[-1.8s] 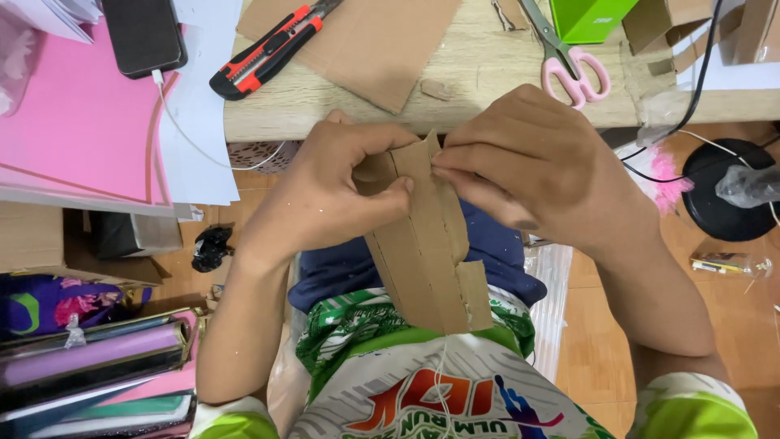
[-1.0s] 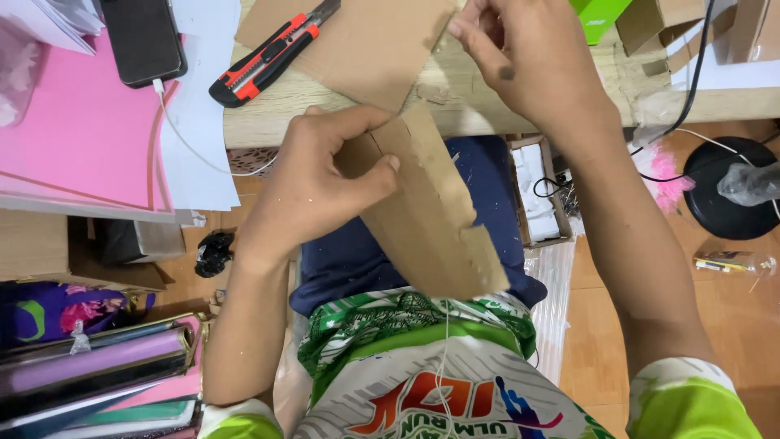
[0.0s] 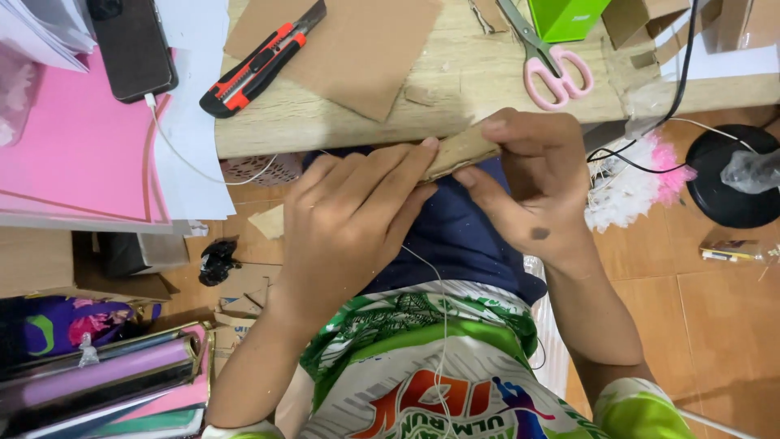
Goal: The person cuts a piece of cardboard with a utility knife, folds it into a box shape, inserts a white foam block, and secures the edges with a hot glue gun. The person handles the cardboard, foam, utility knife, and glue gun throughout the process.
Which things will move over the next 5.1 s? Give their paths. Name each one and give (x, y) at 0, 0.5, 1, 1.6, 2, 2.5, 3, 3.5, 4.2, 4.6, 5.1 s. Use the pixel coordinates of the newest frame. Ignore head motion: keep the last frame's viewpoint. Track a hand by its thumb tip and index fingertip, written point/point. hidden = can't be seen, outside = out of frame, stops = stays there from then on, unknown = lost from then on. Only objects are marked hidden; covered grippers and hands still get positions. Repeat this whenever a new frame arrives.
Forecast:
folded brown cardboard sleeve: (384, 177) (341, 192) (349, 199) (349, 181) (387, 106) (419, 143) (447, 126) (344, 55) (379, 60) (375, 61) (367, 75)
left hand: (433, 178)/(430, 141) (408, 160)/(406, 170) (398, 150)/(398, 154) (390, 131)/(393, 137) (380, 120)/(366, 72) (351, 109)/(355, 121) (378, 135)/(378, 149) (307, 43)/(319, 38) (376, 127)/(372, 121) (377, 124)/(364, 117) (349, 123)/(328, 111)
right hand: (464, 167)/(497, 133) (435, 172)/(439, 168) (475, 131)/(473, 140) (464, 87)/(466, 96) (490, 38)/outside (455, 109)/(470, 67) (494, 104)/(518, 58) (503, 44)/outside (435, 110)/(435, 94) (399, 113)/(417, 97) (382, 113)/(398, 98)

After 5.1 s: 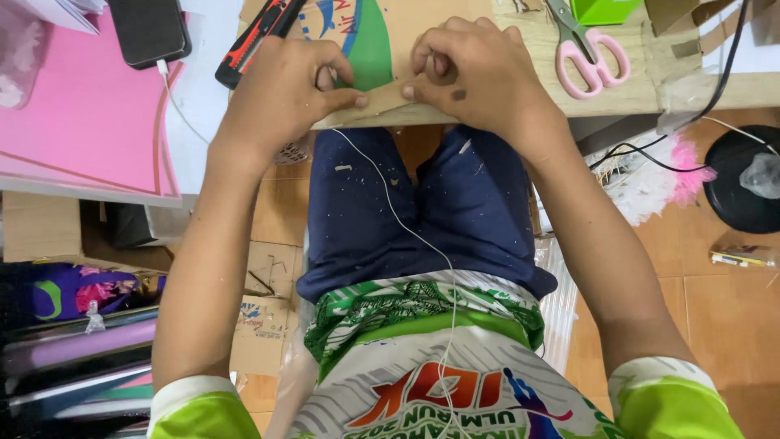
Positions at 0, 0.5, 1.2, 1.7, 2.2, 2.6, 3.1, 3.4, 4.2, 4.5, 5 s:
folded brown cardboard sleeve: (392, 51) (385, 53) (404, 45) (406, 44) (410, 58) (416, 60) (434, 113) (427, 169) (480, 191) (469, 186) (467, 205)
left hand: (371, 102)/(350, 87) (373, 142)/(364, 98) (409, 108)/(414, 76) (439, 116)/(446, 84) (438, 112)/(445, 85) (462, 125)/(441, 103) (353, 164)/(365, 148) (378, 170)/(399, 136) (460, 218)/(442, 150) (462, 213)/(400, 140) (492, 239)/(418, 131)
right hand: (406, 93)/(423, 78) (403, 91)/(417, 80) (472, 108)/(463, 87) (466, 83)/(466, 44) (465, 125)/(463, 87) (510, 137)/(515, 101) (484, 215)/(542, 114) (429, 258)/(452, 182) (472, 239)/(465, 181) (463, 226)/(464, 162) (459, 252)/(420, 187)

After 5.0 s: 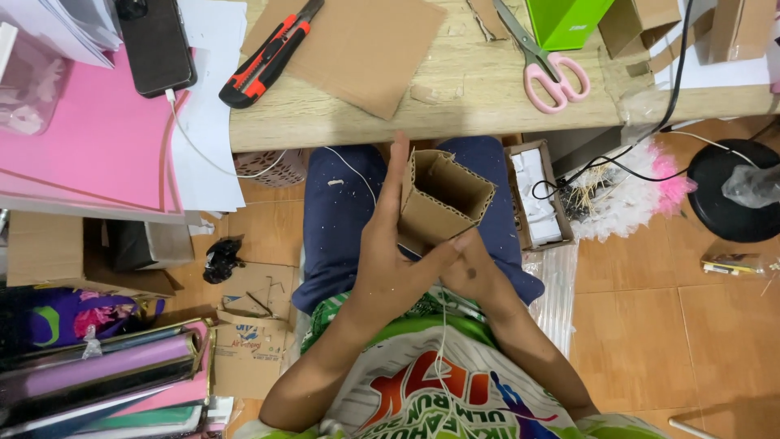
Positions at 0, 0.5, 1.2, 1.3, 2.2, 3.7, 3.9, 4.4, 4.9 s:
folded brown cardboard sleeve: (441, 205) (454, 225) (450, 266) (448, 264) (453, 251) (407, 127) (405, 127) (358, 132) (419, 73)
left hand: (464, 233)/(395, 141) (461, 250)/(419, 160) (476, 274)/(431, 205) (474, 273)/(425, 204) (451, 268)/(435, 198) (418, 191)/(400, 143) (416, 187)/(404, 142) (415, 183)/(385, 134) (409, 143)/(336, 107)
right hand: (436, 247)/(400, 192) (425, 241)/(421, 181) (419, 222)/(438, 197) (420, 218)/(441, 197) (421, 263)/(437, 237) (428, 208)/(410, 213) (427, 215)/(426, 221) (402, 220)/(427, 196) (439, 149)/(454, 111)

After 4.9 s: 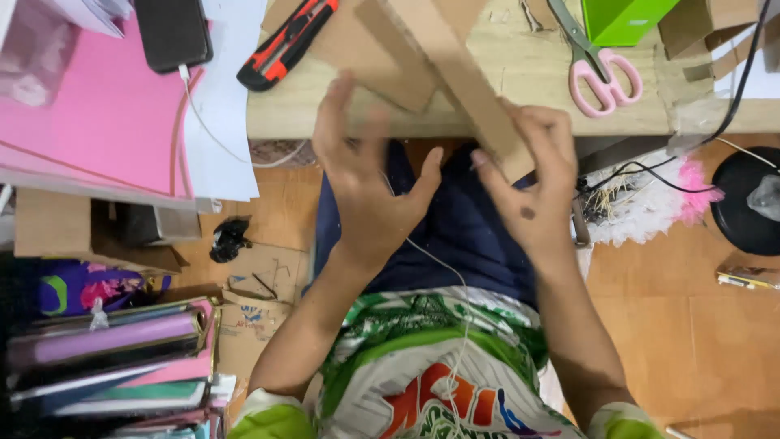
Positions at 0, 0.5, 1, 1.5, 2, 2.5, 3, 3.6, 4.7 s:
folded brown cardboard sleeve: (457, 73) outside outside outside outside outside outside outside outside
left hand: (440, 150)/(367, 108) outside outside outside outside outside outside outside outside
right hand: (472, 157)/(491, 117) outside outside outside outside outside outside outside outside

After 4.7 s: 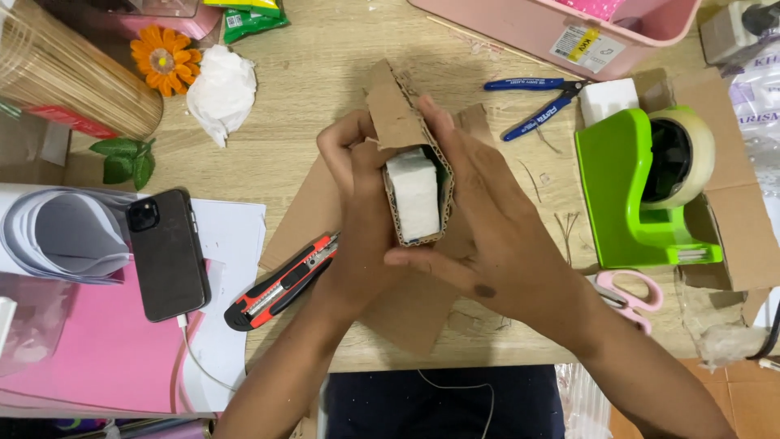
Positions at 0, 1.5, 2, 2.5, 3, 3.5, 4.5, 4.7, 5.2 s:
folded brown cardboard sleeve: (412, 159) (439, 122) (439, 122) (441, 133) (448, 158) (479, 183) (461, 182) (462, 188) outside
white foam block: (414, 198) (429, 160) (448, 166) (463, 168) (471, 186) (495, 200) (471, 197) (467, 194) outside
left hand: (385, 159)/(380, 136) (412, 184)/(389, 138) (422, 186)/(407, 146) (434, 189)/(422, 146) (431, 191)/(424, 176) (457, 211)/(451, 145) (418, 199)/(414, 164) (425, 210)/(408, 161) outside/(615, 416)
right hand: (386, 273)/(438, 116) (474, 191)/(474, 93) (471, 194)/(463, 101) (464, 193)/(466, 105) (439, 187)/(454, 140) (467, 209)/(460, 159) (441, 205)/(446, 139) (455, 195)/(462, 132) outside/(636, 367)

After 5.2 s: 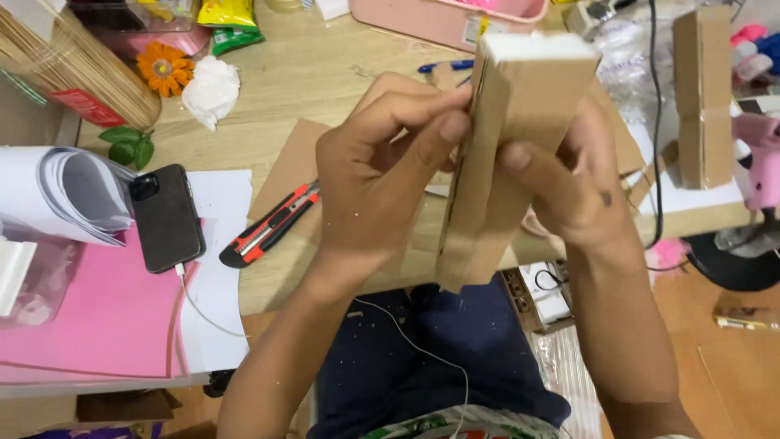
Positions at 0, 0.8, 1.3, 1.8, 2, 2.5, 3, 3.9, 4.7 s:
folded brown cardboard sleeve: (506, 165) outside outside (477, 432) (446, 414) (408, 376) (404, 379) (430, 413) outside
white foam block: (536, 48) (483, 401) (474, 419) (485, 375) (437, 343) (361, 319) (355, 329) (374, 379) outside
left hand: (454, 124)/(461, 104) outside/(437, 419) outside/(434, 378) (470, 426)/(453, 359) (430, 395)/(400, 332) (367, 364)/(328, 321) (359, 379)/(334, 335) outside/(391, 340) outside
right hand: (505, 150)/(488, 116) outside/(529, 397) outside/(517, 418) outside/(521, 365) outside/(493, 363) (430, 435)/(428, 412) (443, 432)/(425, 416) outside/(459, 359) outside/(424, 394)

